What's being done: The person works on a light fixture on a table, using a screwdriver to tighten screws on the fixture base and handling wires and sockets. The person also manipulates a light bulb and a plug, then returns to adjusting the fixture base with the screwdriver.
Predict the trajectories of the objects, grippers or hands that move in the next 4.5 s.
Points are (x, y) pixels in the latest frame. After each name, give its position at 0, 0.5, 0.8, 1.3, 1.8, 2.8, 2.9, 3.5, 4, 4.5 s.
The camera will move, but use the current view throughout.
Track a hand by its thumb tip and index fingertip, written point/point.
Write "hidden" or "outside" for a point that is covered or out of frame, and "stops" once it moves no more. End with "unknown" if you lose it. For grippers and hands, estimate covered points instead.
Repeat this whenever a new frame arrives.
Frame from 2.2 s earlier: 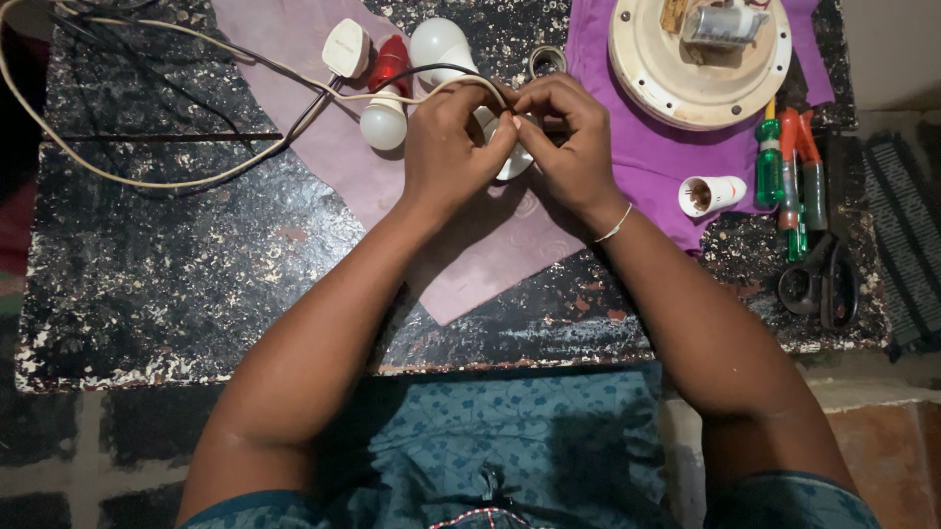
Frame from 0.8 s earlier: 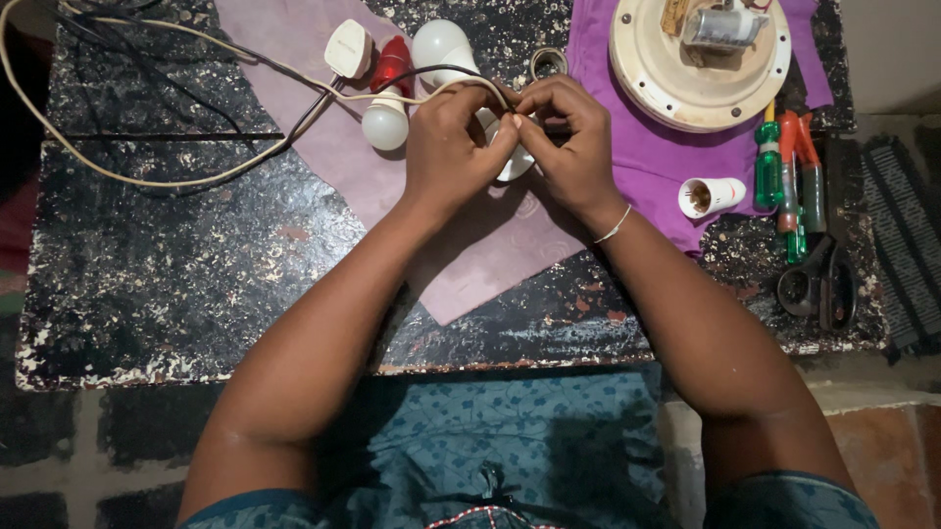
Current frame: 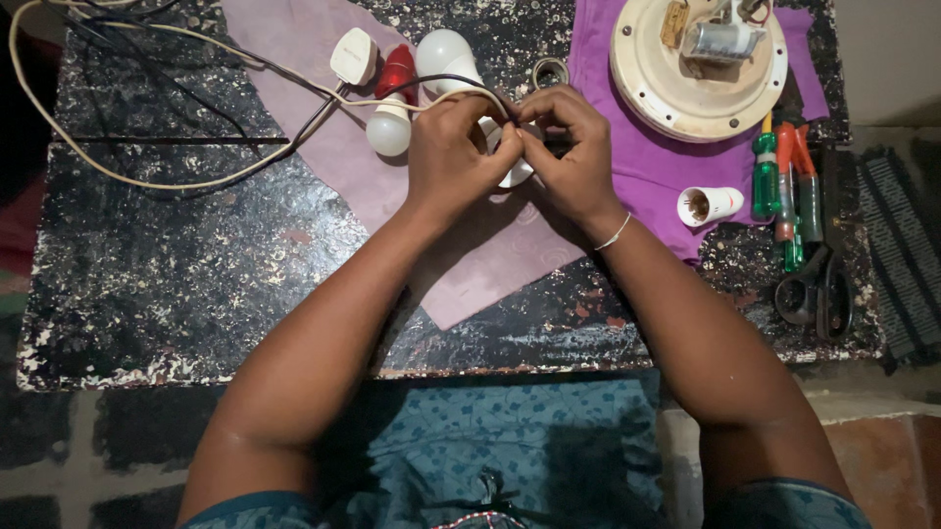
white lamp holder with round base: (518, 168) (526, 143) (530, 142) (533, 142) (534, 141) (538, 130) (541, 124) (551, 116) (550, 108) (554, 109)
left hand: (514, 125)/(504, 115) (510, 121)/(500, 110) (522, 111)/(505, 105) (524, 119)/(515, 106) (518, 112)/(507, 104) (517, 104)/(495, 97) (508, 107)/(496, 95) (508, 136)/(504, 75) (507, 133)/(498, 86) (509, 133)/(502, 91)
right hand: (515, 131)/(524, 120) (510, 135)/(518, 107) (513, 130)/(517, 98) (518, 142)/(519, 105) (508, 154)/(511, 101) (509, 154)/(529, 70) (510, 145)/(544, 69) (513, 135)/(584, 57) (511, 138)/(586, 49) (518, 147)/(607, 42)

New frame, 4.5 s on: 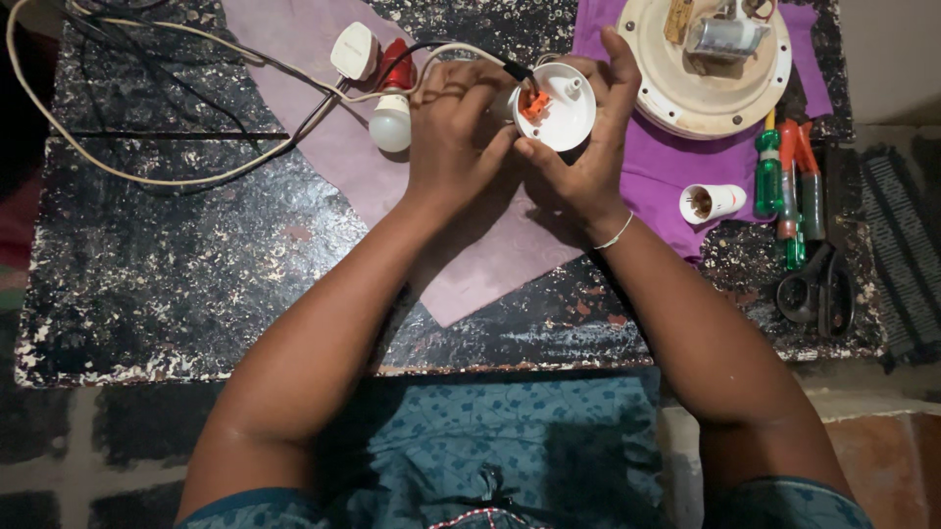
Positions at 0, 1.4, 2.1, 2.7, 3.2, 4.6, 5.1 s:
white lamp holder with round base: (556, 107) (557, 108) (565, 105) (586, 92) (566, 69) (578, 71) (577, 71)
large white light bulb: hidden (495, 112) (503, 111) (512, 137) (521, 153) (537, 171) (537, 167)
left hand: (510, 132)/(504, 90) (516, 129)/(504, 90) (520, 132)/(513, 88) (535, 150)/(528, 94) (533, 139)/(521, 100) (536, 143)/(534, 116) (521, 112)/(523, 100)
right hand: (519, 145)/(609, 40) (504, 145)/(556, 60) (520, 133)/(553, 63) (546, 122)/(576, 89) (547, 117)/(583, 65) (549, 115)/(573, 69) (543, 115)/(575, 67)

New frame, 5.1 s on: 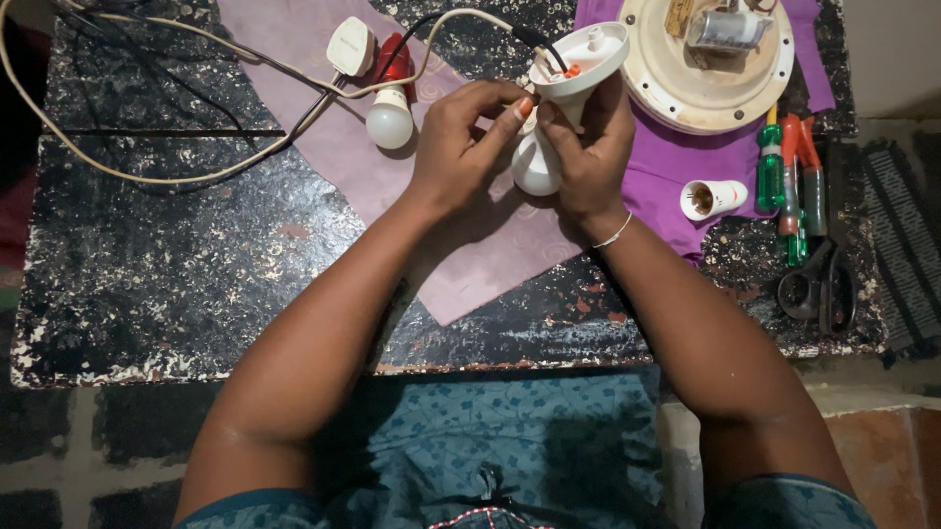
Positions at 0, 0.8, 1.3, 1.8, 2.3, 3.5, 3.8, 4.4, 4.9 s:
white lamp holder with round base: (578, 68) (564, 77) (602, 89) (642, 70) (654, 98) (606, 139) (600, 157) (702, 127) (779, 112)
large white light bulb: (537, 165) (533, 170) (547, 163) (557, 156) (551, 164) (507, 210) (491, 208) (539, 189) (602, 184)
black and cream wires: (288, 71) (289, 77) (291, 74) (284, 77) (286, 71) (231, 15) (218, 9) (176, 3) outside
left hand: (522, 109)/(523, 97) (454, 76)/(455, 13) (361, 39)/outside (395, 37)/(474, 37) (434, 48)/(463, 131) (485, 92)/(524, 123) (495, 92)/(505, 149) outside outside
right hand: (543, 112)/(576, 64) (534, 123)/(561, 75) (560, 130)/(636, 77) (598, 110)/(630, 67) (575, 101)/(605, 67) (530, 202)/(484, 123) (499, 203)/(492, 150) (576, 163)/(589, 140) (684, 128)/(688, 111)

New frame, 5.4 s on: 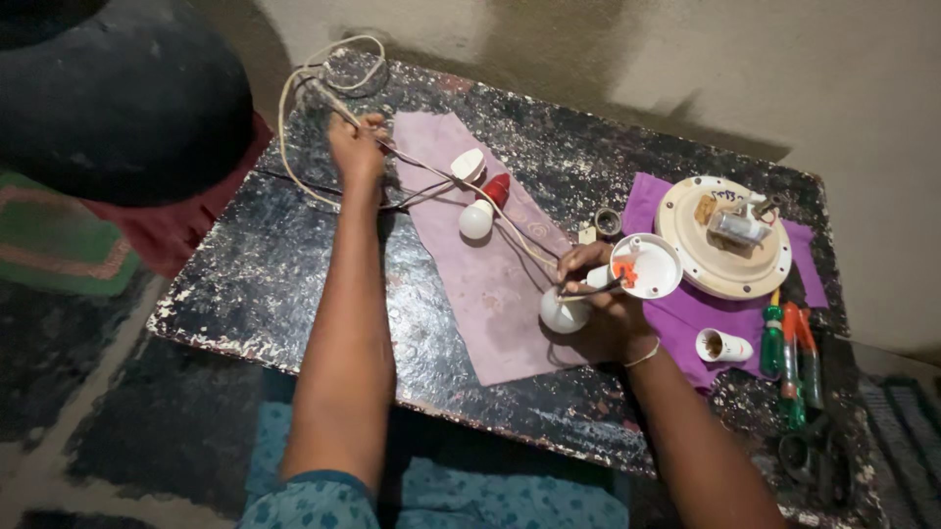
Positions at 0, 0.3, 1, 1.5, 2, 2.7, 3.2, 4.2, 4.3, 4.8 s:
white lamp holder with round base: (641, 267) (652, 262) (648, 259) (646, 240) (643, 229) (641, 219) (633, 215) (712, 209) (701, 203) (668, 190)
large white light bulb: (566, 307) (576, 308) (573, 304) (576, 298) (579, 295) (588, 293) (595, 294) (624, 274) (613, 274) (617, 280)
small white bulb in red socket: (482, 210) (482, 210) (482, 210) (482, 210) (482, 210) (481, 180) (473, 210) (585, 319) hidden hidden
black and cream wires: (365, 129) (382, 99) (392, 89) (385, 125) (396, 131) (409, 158) stops
left hand: (366, 115)/(353, 97) (394, 115)/(375, 72) (397, 116)/(389, 78) (395, 128)/(393, 121) (402, 119)/(402, 104) (490, 188)/(456, 195) (473, 219)/(445, 222) (587, 323)/(599, 315) (591, 316)/(607, 300) (612, 314)/(610, 295)
right hand: (569, 290)/(574, 267) (590, 284)/(588, 262) (585, 284)/(583, 261) (602, 244)/(588, 235) (612, 227)/(602, 219) (622, 229)/(612, 231) (610, 242)/(612, 233) (673, 249)/(646, 224) (657, 242)/(638, 219) (662, 229)/(629, 215)

